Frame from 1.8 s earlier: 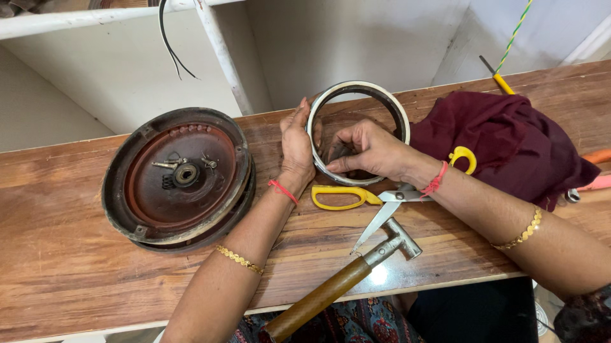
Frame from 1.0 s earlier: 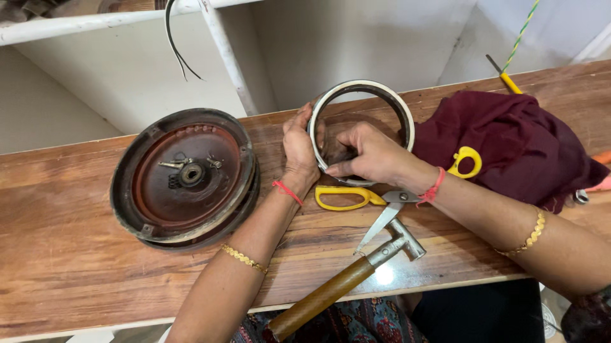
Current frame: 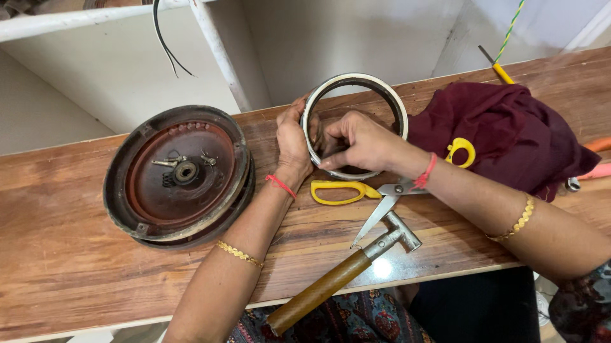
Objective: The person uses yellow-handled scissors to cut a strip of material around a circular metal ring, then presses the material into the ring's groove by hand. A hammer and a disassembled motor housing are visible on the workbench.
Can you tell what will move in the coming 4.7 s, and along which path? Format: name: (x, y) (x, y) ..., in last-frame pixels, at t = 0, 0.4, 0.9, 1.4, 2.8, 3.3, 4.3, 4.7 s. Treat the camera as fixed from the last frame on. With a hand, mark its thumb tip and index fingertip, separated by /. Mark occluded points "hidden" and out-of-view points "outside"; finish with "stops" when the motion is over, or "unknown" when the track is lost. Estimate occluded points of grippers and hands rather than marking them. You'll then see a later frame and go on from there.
circular metal ring: (354, 126) (353, 126) (353, 127) (354, 126) (338, 133) (352, 124) stops
small dark piece of sandpaper: (333, 148) (331, 150) (332, 151) (341, 156) (369, 156) (350, 138) (328, 147) (326, 144)
left hand: (298, 101)/(320, 92) (298, 103)/(317, 93) (297, 101)/(318, 93) (298, 101)/(317, 91) (263, 101)/(299, 101) (296, 92)/(307, 114) (299, 100)/(309, 111) (299, 98)/(313, 105)
right hand: (324, 171)/(331, 164) (322, 171)/(332, 162) (324, 175)/(332, 164) (333, 180)/(340, 167) (357, 179)/(362, 168) (334, 156)/(338, 147) (318, 168)/(327, 162) (311, 162)/(325, 155)

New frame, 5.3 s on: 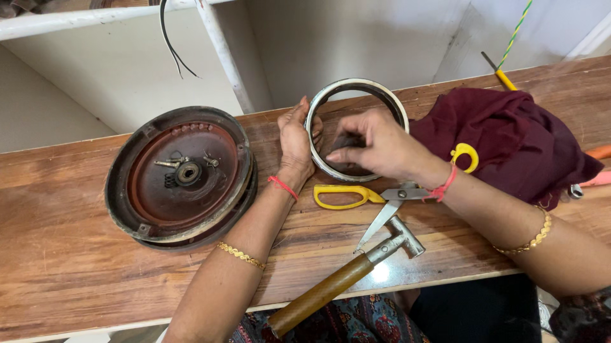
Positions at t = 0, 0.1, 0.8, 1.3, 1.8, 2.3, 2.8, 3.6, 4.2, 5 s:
small dark piece of sandpaper: (347, 143) (343, 149) (343, 151) (330, 153) (333, 153) (341, 155) (342, 155) (333, 152) stops
right hand: (332, 158)/(340, 153) (328, 163)/(334, 160) (330, 164)/(326, 160) (320, 160)/(327, 154) (322, 160)/(331, 154) (330, 165)/(338, 158) (329, 164)/(335, 157) (325, 159)/(332, 152) (332, 166)/(335, 159) (333, 167)/(337, 159)

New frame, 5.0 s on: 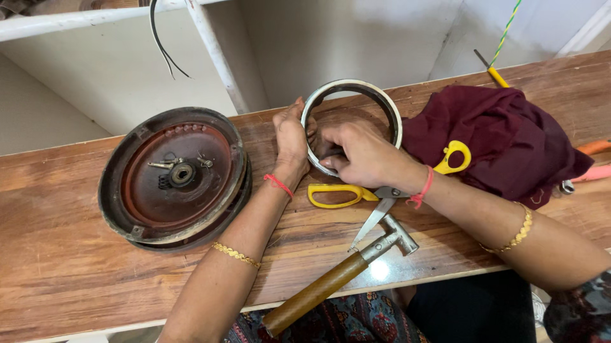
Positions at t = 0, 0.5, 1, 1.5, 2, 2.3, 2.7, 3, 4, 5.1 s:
small dark piece of sandpaper: (330, 152) (330, 151) (346, 151) (349, 124) (334, 147) (333, 149) (329, 145) (336, 149) (331, 150) (325, 141)
left hand: (299, 101)/(309, 109) (298, 99)/(306, 110) (292, 100)/(306, 104) (289, 101)/(314, 104) (301, 98)/(327, 99) (299, 99)/(325, 102) (301, 100)/(326, 106) (300, 100)/(324, 106) (299, 103)/(323, 110) (298, 105)/(313, 112)
right hand: (328, 165)/(332, 157) (328, 165)/(331, 156) (337, 160)/(345, 153) (343, 122)/(351, 122) (321, 158)/(321, 152) (319, 159)/(329, 155) (319, 155)/(330, 149) (322, 160)/(334, 155) (322, 160)/(328, 154) (317, 151)/(327, 147)

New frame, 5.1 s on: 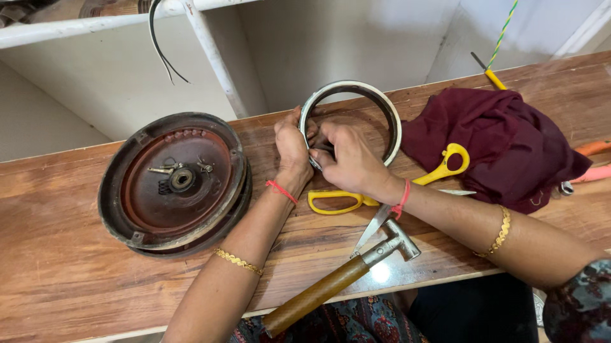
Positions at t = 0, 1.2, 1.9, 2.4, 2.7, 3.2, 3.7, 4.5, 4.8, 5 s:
small dark piece of sandpaper: (323, 145) (325, 149) (354, 158) (335, 150) (341, 143) (333, 152) (325, 149) (338, 162) (324, 147) (336, 161)
right hand: (315, 155)/(324, 150) (316, 157)/(326, 151) (345, 174)/(352, 165) (333, 164)/(321, 149) (335, 156)/(324, 142) (320, 166)/(322, 157) (311, 159)/(317, 149) (321, 170)/(326, 163) (313, 160)/(319, 153) (321, 169)/(330, 163)

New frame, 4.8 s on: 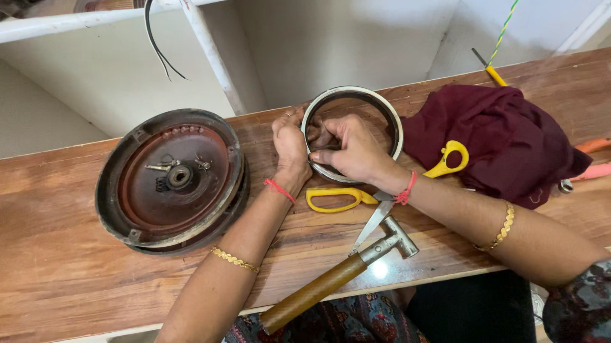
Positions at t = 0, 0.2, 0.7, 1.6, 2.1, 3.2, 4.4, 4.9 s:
small dark piece of sandpaper: (325, 144) (337, 158) (335, 156) (322, 140) (324, 144) (361, 140) (335, 150) (335, 151)
left hand: (301, 109)/(315, 104) (301, 110)/(316, 104) (301, 113)/(316, 105) (283, 109)/(310, 105) (282, 104)/(316, 103) (289, 93)/(328, 102) (322, 117)/(314, 87) (320, 116)/(320, 92)
right hand: (314, 158)/(320, 150) (322, 166)/(331, 161) (319, 164)/(327, 159) (311, 151)/(320, 143) (312, 155)/(320, 149) (346, 151)/(351, 144) (328, 165)/(328, 159) (328, 167)/(329, 162)

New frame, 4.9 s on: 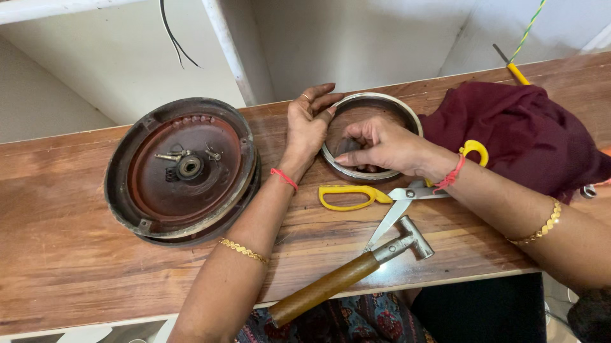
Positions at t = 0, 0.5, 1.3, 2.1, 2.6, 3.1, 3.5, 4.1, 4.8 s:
small dark piece of sandpaper: (347, 147) (350, 146) (339, 144) (354, 151) (343, 147) (338, 149) (330, 142) (332, 144) (400, 103)
left hand: (332, 110)/(332, 86) (331, 110)/(332, 85) (328, 111)/(328, 87) (331, 111)/(332, 88) (330, 113)/(331, 88) (329, 112)/(330, 89) (326, 114)/(329, 88) (332, 108)/(331, 89) (327, 132)/(317, 125)
right hand: (340, 163)/(341, 158) (339, 163)/(343, 158) (327, 158)/(339, 155) (344, 170)/(355, 161) (336, 166)/(352, 154) (329, 168)/(342, 156) (321, 160)/(334, 148) (320, 164)/(338, 151) (387, 110)/(396, 108)

